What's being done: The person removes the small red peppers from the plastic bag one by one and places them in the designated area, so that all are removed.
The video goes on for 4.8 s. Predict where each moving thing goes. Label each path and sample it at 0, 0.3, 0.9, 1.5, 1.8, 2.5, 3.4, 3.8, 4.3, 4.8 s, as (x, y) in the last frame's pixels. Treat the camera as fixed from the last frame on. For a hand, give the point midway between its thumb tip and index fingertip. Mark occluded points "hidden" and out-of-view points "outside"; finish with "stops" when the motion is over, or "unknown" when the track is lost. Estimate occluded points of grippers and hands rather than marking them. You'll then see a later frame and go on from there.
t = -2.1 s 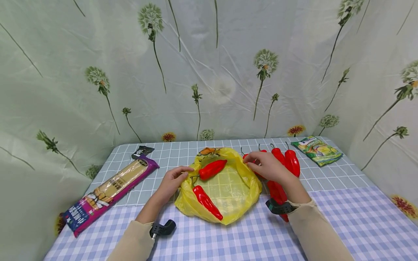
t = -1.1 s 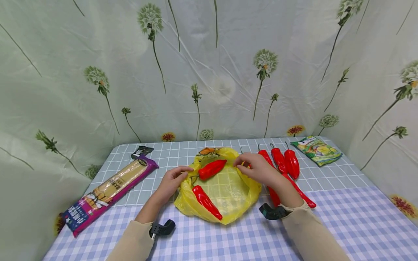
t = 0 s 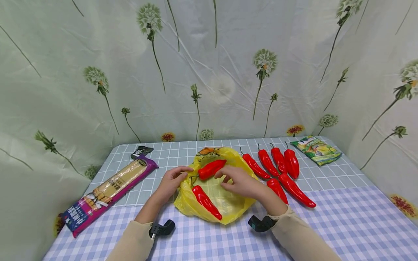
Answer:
long red pepper: (206, 202) (206, 202) (206, 202) (206, 202) (205, 201) (209, 201) (215, 192) (218, 188) (224, 183) (230, 179)
right hand: (216, 184) (213, 186) (205, 193) (197, 195) (197, 194) (198, 195) (206, 185) (209, 182) (215, 174) (221, 170)

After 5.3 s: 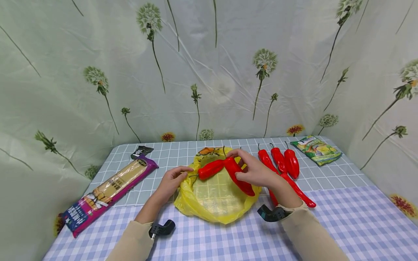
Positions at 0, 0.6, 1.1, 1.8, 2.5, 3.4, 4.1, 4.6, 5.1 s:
long red pepper: (237, 176) (242, 173) (243, 173) (243, 175) (247, 179) (246, 176) (252, 182) (257, 184) (262, 185)
right hand: (229, 167) (234, 163) (236, 162) (235, 164) (237, 171) (237, 169) (239, 173) (242, 173) (252, 169)

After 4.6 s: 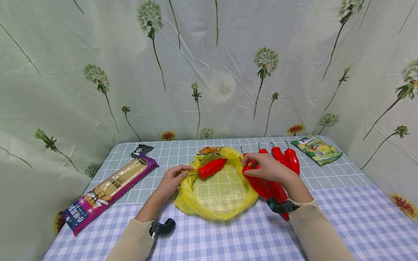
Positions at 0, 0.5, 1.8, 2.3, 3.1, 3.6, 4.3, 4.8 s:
long red pepper: (257, 183) (263, 184) (269, 193) stops
right hand: (243, 172) (253, 169) (259, 169) (250, 158) (220, 169) (207, 174) (203, 173) (201, 178)

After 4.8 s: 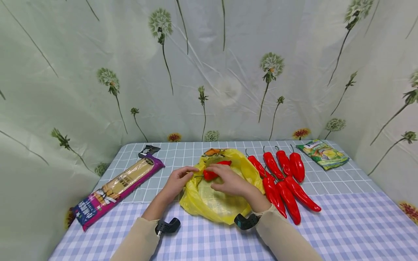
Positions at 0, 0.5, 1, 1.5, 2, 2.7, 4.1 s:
plump red pepper: (215, 171) (216, 175) (217, 180) (219, 184) (218, 180) (216, 177) (227, 173)
right hand: (206, 179) (207, 179) (210, 183) (211, 187) (209, 184) (206, 178) (215, 166)

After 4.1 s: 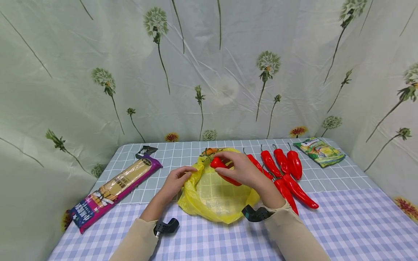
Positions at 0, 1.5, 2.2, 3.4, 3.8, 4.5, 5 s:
plump red pepper: (225, 172) (237, 166) (245, 163) (263, 159) (268, 162) (271, 165) (271, 165)
right hand: (212, 165) (225, 157) (234, 152) (254, 151) (259, 152) (262, 156) (264, 157)

